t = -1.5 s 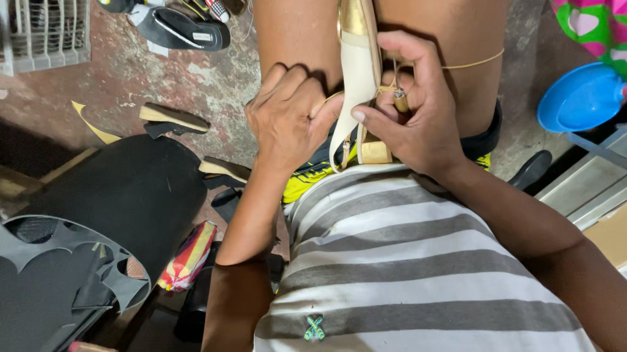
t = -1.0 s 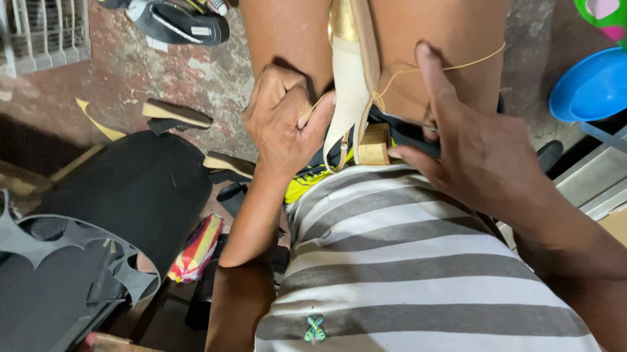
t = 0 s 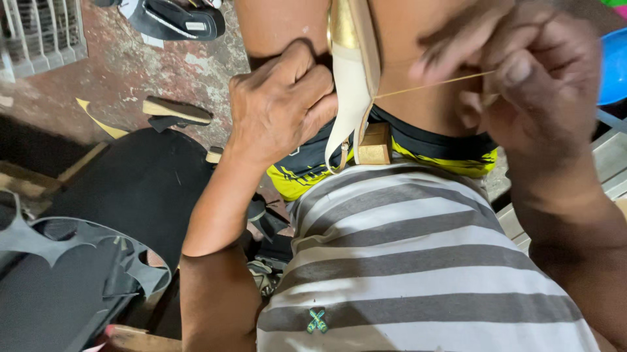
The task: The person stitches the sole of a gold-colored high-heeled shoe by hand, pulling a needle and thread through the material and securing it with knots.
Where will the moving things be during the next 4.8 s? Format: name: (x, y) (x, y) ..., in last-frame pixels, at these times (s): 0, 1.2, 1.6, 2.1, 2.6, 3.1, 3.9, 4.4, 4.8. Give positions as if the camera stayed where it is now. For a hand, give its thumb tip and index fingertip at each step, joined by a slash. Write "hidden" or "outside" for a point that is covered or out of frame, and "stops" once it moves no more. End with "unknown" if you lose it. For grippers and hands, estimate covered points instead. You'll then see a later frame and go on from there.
cream and gold high-heeled shoe: (353, 78) (325, 119) (307, 173) (315, 188) (276, 132) outside outside outside outside
wooden-handled stitching awl: hidden (558, 84) outside outside outside outside outside outside outside
yellow thread: (426, 86) (417, 122) (453, 135) (462, 178) (439, 133) (464, 75) (387, 66) (375, 61) (379, 73)
left hand: (349, 100)/(325, 87) (302, 121)/(304, 119) (259, 161)/(275, 147) (266, 179)/(280, 163) (211, 118)/(233, 94) outside outside outside outside
right hand: (443, 100)/(456, 106) (528, 79)/(503, 82) outside/(586, 100) outside outside outside outside outside outside

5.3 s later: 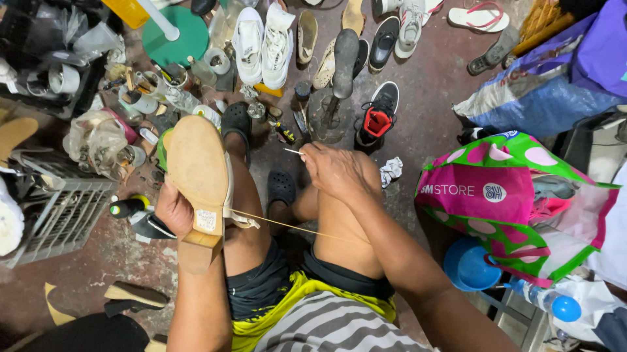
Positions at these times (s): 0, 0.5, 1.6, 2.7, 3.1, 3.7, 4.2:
cream and gold high-heeled shoe: (201, 191) (191, 185) (267, 241) (292, 262) (304, 268) (297, 265) (297, 277)
wooden-handled stitching awl: (298, 153) (311, 149) (337, 269) (318, 283) (325, 278) (317, 274) (324, 273)
yellow thread: (292, 227) (296, 225) (297, 280) (243, 257) (260, 240) (259, 241) (260, 270)
left hand: (166, 177)/(184, 147) (161, 173)/(178, 144) (242, 242)/(253, 229) (293, 273)/(289, 259) (308, 276)/(304, 262) (303, 273)/(299, 264) (219, 270)/(228, 270)
right hand: (306, 159)/(307, 155) (318, 155)/(319, 151) (326, 256)/(316, 244) (334, 286)/(314, 272) (341, 279)/(324, 266) (318, 273)/(315, 267) (325, 276)/(313, 270)

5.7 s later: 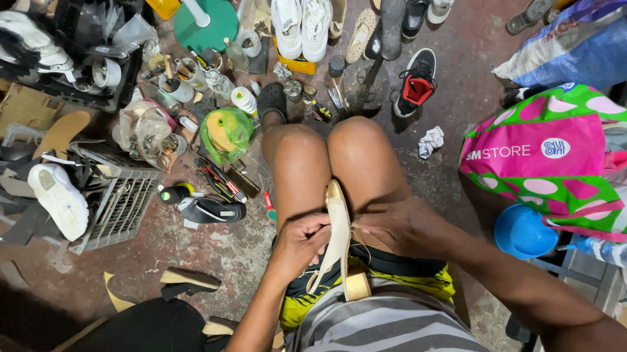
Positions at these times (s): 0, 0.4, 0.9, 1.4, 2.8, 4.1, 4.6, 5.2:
cream and gold high-heeled shoe: (339, 235) (336, 233) (335, 233) (339, 233) (343, 228) (348, 220) (350, 222) (352, 224)
wooden-handled stitching awl: (361, 227) (358, 229) (354, 228) hidden (394, 219) (391, 213) (396, 217) (403, 223)
yellow thread: (361, 244) (359, 244) (358, 243) (357, 245) (368, 225) (373, 217) (370, 229) (368, 223)
left hand: (332, 229)/(341, 222) (330, 228)/(338, 224) (331, 228)/(337, 228) (334, 229)/(338, 229) (353, 237)/(328, 219) (365, 224)/(361, 218) stops
right hand: (368, 232)/(359, 224) (367, 238)/(356, 226) (360, 240)/(354, 226) (362, 237)/(359, 227) (386, 224)/(410, 215) (384, 221)/(407, 210) (390, 229)/(391, 216) (373, 226)/(380, 222)

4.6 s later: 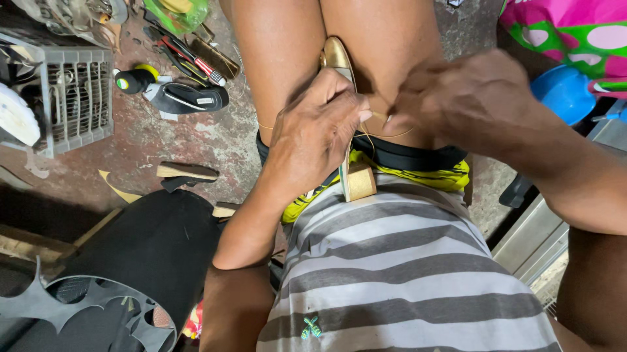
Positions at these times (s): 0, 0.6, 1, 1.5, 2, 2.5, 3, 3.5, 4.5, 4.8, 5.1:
cream and gold high-heeled shoe: (346, 108) (349, 111) (350, 108) (350, 109) (357, 109) (335, 112) (337, 110) (340, 111) (345, 121) (349, 117) (354, 115)
wooden-handled stitching awl: (417, 97) (426, 105) (433, 102) (432, 105) (435, 110) (437, 116) (371, 117) (410, 113) (476, 104) (411, 118) (402, 122)
yellow thread: (376, 117) (374, 108) (382, 105) (385, 106) (385, 118) (384, 130) (348, 125) (378, 75) (402, 103) (381, 105) (378, 108)
left hand: (368, 111)/(366, 101) (364, 107)/(361, 96) (376, 115)/(368, 95) (380, 116)/(372, 94) (345, 129)/(354, 94) (355, 135)/(364, 70) (359, 142)/(340, 58) (366, 146)/(342, 54) (368, 135)/(333, 47) (370, 132)/(328, 41) (372, 128)/(343, 38)
right hand: (406, 115)/(408, 96) (381, 113)/(391, 106) (390, 108)/(399, 103) (393, 109)/(401, 104) (374, 126)/(383, 123) (402, 129)/(404, 124) (351, 126)/(361, 109) (414, 61)/(419, 45) (459, 104)/(449, 97) (411, 121)/(405, 92) (390, 130)/(384, 93)

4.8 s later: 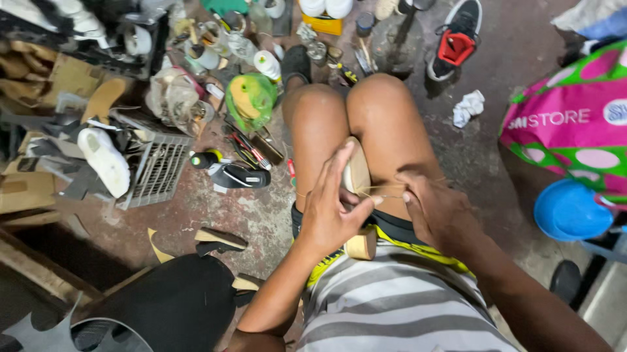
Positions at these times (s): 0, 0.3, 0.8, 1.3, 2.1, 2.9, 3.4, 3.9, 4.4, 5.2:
wooden-handled stitching awl: (407, 197) (399, 198) (384, 203) (387, 200) (387, 199) (430, 163) (422, 162) (437, 155) (357, 195) (370, 196)
yellow thread: (384, 187) (381, 188) (421, 189) (328, 191) (380, 196) (387, 197) (388, 196) (403, 180) (433, 171) (431, 167)
left hand: (374, 203)/(346, 146) (375, 201)/(354, 145) (343, 200)/(337, 190) (301, 185)/(291, 191) (337, 193)/(322, 212) (359, 195)/(333, 195) (357, 202)/(333, 197) (335, 193)/(338, 192) (333, 199)/(335, 195) (356, 204)/(344, 190)
right hand: (406, 199)/(401, 178) (390, 204)/(385, 178) (355, 216)/(370, 171) (357, 210)/(369, 169) (370, 211)/(391, 196) (424, 176)/(426, 190) (412, 168)/(419, 187) (435, 163)/(429, 155) (367, 201)/(353, 188) (396, 200)/(368, 189)

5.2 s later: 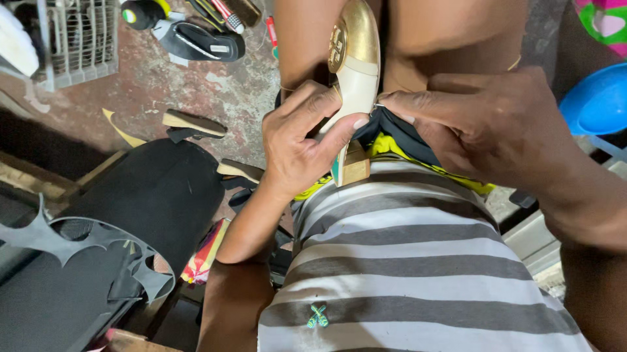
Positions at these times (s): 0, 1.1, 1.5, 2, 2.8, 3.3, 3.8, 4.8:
cream and gold high-heeled shoe: (355, 90) (392, 81) (373, 92) (363, 101) (364, 105) (374, 110) (381, 105) (380, 86)
wooden-handled stitching awl: (390, 108) (454, 83) (449, 85) (415, 93) (404, 99) (407, 99) (417, 101) (453, 81)
yellow thread: (513, 65) (317, 101) (404, 89) (393, 93) (390, 100) (399, 108) (407, 104) (423, 95)
left hand: (363, 118)/(348, 93) (256, 80)/(258, 71) (333, 106)/(329, 99) (346, 90)/(360, 83) (357, 98)/(367, 89) (368, 100)/(368, 98) (372, 104)/(377, 102) (410, 120)/(392, 80)
right hand: (430, 117)/(389, 97) (446, 90)/(424, 75) (435, 95)/(424, 75) (418, 101)/(409, 90) (435, 112)/(404, 95) (421, 118)/(418, 97) (412, 109)/(439, 98) (454, 89)/(481, 79)

